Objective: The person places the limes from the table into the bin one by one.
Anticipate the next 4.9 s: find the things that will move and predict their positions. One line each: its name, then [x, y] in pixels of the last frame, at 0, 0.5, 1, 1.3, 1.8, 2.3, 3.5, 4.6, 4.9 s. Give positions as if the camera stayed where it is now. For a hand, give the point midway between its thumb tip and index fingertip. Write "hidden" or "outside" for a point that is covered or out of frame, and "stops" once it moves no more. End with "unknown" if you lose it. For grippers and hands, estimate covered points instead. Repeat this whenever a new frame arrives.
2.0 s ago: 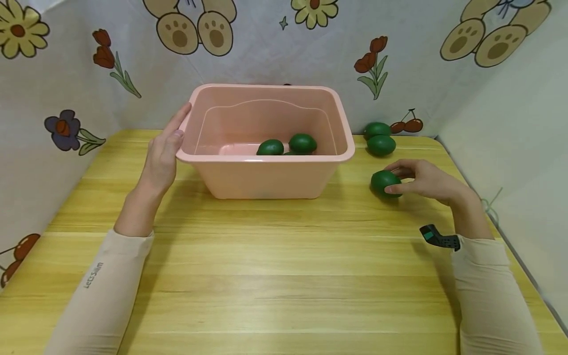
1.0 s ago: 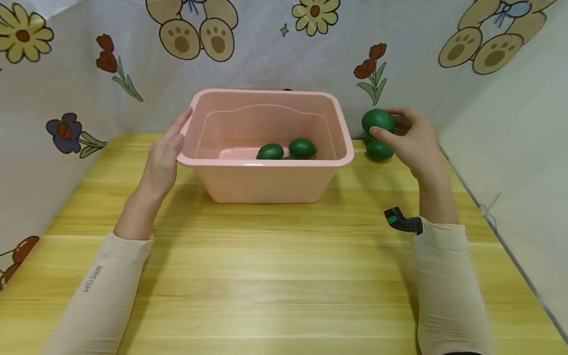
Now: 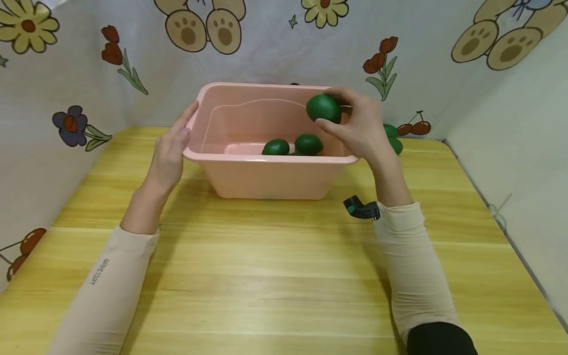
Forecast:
green lime: [323, 108] [315, 153] stops
green lime: [396, 146] [396, 146] [396, 146] [396, 146] [396, 146] [396, 146] [380, 147] [364, 107] [346, 103]
right hand: [325, 107] [330, 104] [364, 91] [380, 97] [396, 109] [398, 132] [388, 142] [382, 103] [367, 101]

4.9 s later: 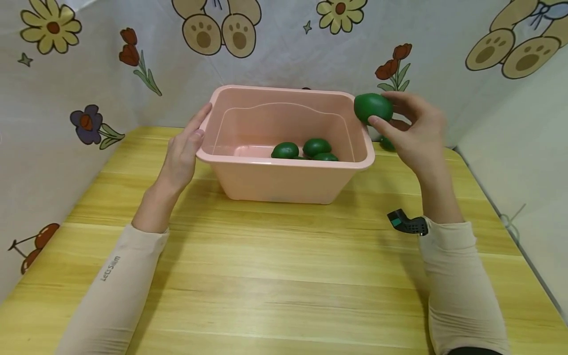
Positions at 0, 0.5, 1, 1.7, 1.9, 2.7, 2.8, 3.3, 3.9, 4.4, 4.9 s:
green lime: [373, 108] [347, 117] hidden hidden hidden hidden hidden hidden hidden hidden hidden
green lime: [388, 143] [388, 143] [388, 143] [388, 143] [388, 143] [393, 138] [393, 139] [395, 137] [406, 123] [396, 105] [372, 101]
right hand: [381, 107] [357, 116] [370, 109] [402, 113] [406, 116] [402, 132] [401, 134] [404, 132] [412, 119] [402, 101] [378, 97]

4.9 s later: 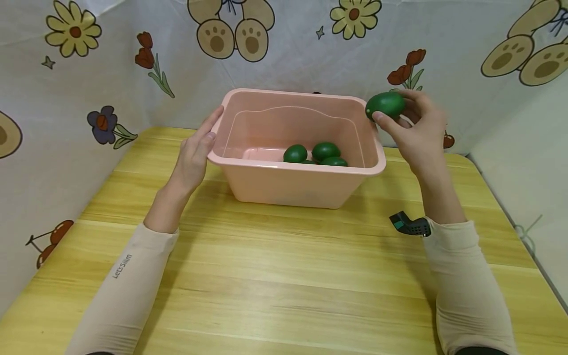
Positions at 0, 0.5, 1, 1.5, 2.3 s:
green lime: [385, 106] [354, 119] [309, 147] stops
right hand: [391, 103] [358, 118] [350, 122] [371, 117] [410, 115]

